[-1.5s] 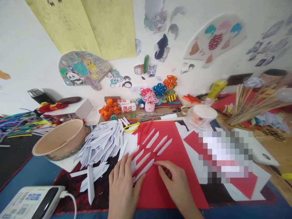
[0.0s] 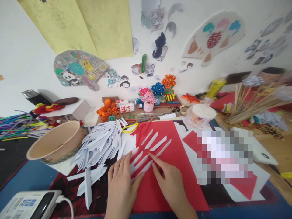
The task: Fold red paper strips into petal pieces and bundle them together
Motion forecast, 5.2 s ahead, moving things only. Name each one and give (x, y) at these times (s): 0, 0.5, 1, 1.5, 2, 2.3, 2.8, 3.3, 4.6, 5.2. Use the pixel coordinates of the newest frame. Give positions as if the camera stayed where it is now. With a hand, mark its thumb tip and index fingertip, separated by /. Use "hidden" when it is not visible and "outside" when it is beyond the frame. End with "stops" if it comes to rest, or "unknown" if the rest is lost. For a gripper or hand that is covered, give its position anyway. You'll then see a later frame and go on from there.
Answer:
left hand: (137, 170)/(132, 155) (136, 169)/(132, 155) (137, 169)/(134, 157) (135, 167)/(136, 167) (136, 168)/(137, 168) (138, 169)/(137, 170) (136, 167)/(137, 170) (137, 169)/(135, 160) (139, 181)/(143, 180) (135, 183)/(142, 182)
right hand: (155, 164)/(150, 153) (155, 164)/(149, 156) (155, 164)/(149, 156) (152, 163)/(148, 161) (152, 164)/(150, 167) (152, 165)/(151, 169) (153, 165)/(152, 169) (153, 164)/(152, 167) (153, 165)/(152, 169) (153, 170)/(155, 173)

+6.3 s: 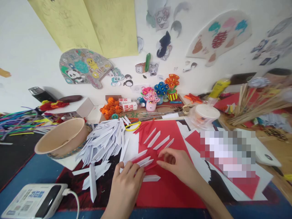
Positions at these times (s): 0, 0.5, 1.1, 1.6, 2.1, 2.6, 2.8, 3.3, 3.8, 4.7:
left hand: (141, 171)/(144, 172) (138, 168)/(136, 155) (141, 174)/(141, 156) (141, 171)/(141, 154) (140, 170)/(142, 156) (137, 169)/(139, 167) (136, 169)/(138, 170) (137, 168)/(137, 169) (129, 165)/(130, 162) (136, 170)/(138, 170)
right hand: (157, 162)/(159, 161) (153, 173)/(156, 170) (155, 169)/(156, 170) (159, 166)/(160, 166) (162, 152)/(150, 131) (151, 168)/(150, 163) (153, 166)/(151, 162) (149, 161)/(148, 163) (154, 159)/(154, 161) (157, 166)/(155, 169)

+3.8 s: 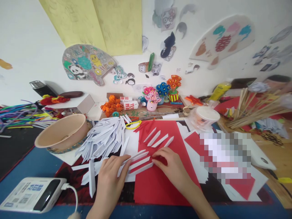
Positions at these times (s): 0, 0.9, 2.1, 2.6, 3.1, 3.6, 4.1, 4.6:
bundle of folded white paper petals: (139, 162) (143, 162) (144, 164) (141, 166) (138, 169) (142, 167) (145, 164) (145, 164)
left hand: (129, 162)/(131, 160) (136, 168)/(138, 167) (135, 170)/(139, 170) (127, 181)/(130, 176) (130, 184)/(128, 167) (140, 174)/(140, 154) (137, 172)/(142, 168) (141, 171)/(143, 167)
right hand: (154, 158)/(153, 159) (156, 165)/(155, 167) (157, 172)/(158, 172) (158, 165)/(159, 171) (154, 175)/(154, 164) (147, 174)/(141, 156) (148, 171)/(142, 157) (147, 172)/(140, 156)

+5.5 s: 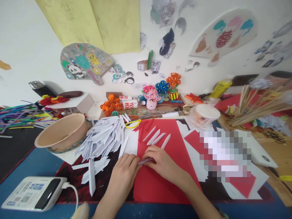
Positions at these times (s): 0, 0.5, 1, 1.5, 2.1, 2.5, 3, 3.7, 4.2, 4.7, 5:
bundle of folded white paper petals: (146, 161) (155, 149) (160, 147) (162, 146) (161, 145) (161, 140) (157, 139) (156, 139) (160, 140) (159, 148) (161, 149)
left hand: (140, 163)/(141, 164) (155, 153)/(155, 153) (164, 149)/(164, 159) (165, 148)/(168, 157) (159, 155)/(158, 143) (154, 152)/(156, 145) (153, 150)/(155, 145) (146, 149)/(152, 141) (152, 153)/(157, 145) (152, 152)/(156, 146) (157, 153)/(160, 154)
right hand: (145, 162)/(143, 164) (158, 149)/(155, 145) (164, 145)/(154, 142) (163, 144)/(157, 144) (163, 139)/(159, 140) (159, 138)/(157, 143) (163, 137)/(159, 129) (162, 139)/(160, 127) (160, 140)/(158, 149) (161, 145)/(157, 146) (164, 147)/(159, 143)

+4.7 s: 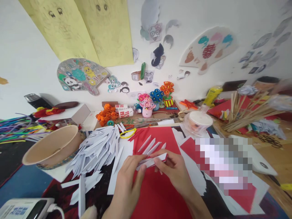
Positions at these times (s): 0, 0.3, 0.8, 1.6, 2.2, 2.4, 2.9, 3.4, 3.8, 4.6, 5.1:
bundle of folded white paper petals: (152, 161) (154, 162) (169, 161) (171, 155) (170, 154) (167, 156) (165, 153) (166, 151) (163, 158) (165, 155) (164, 157)
left hand: (145, 165)/(149, 158) (150, 166)/(153, 168) (159, 173)/(163, 169) (159, 167)/(166, 166) (160, 165)/(165, 168) (158, 156)/(162, 158) (158, 157)/(162, 163) (160, 162)/(165, 167) (153, 154)/(155, 155) (157, 159)/(161, 166) (157, 156)/(160, 158)
right hand: (154, 158)/(151, 158) (157, 159)/(152, 155) (166, 167)/(162, 166) (182, 160)/(178, 154) (167, 156)/(174, 167) (166, 156)/(170, 164) (165, 154)/(170, 162) (162, 151)/(167, 163) (165, 153)/(167, 159) (166, 154)/(169, 161) (164, 152)/(167, 161)

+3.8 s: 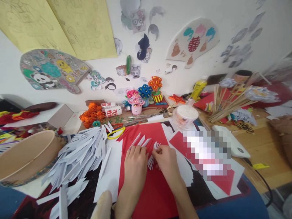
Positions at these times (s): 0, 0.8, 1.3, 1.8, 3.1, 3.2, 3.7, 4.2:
left hand: (143, 153)/(145, 154) (147, 158)/(151, 165) (147, 155)/(150, 157) (138, 149)/(141, 148) (135, 149)/(138, 149) (137, 150)/(140, 153) (141, 153)/(145, 156) (141, 151)/(143, 154)

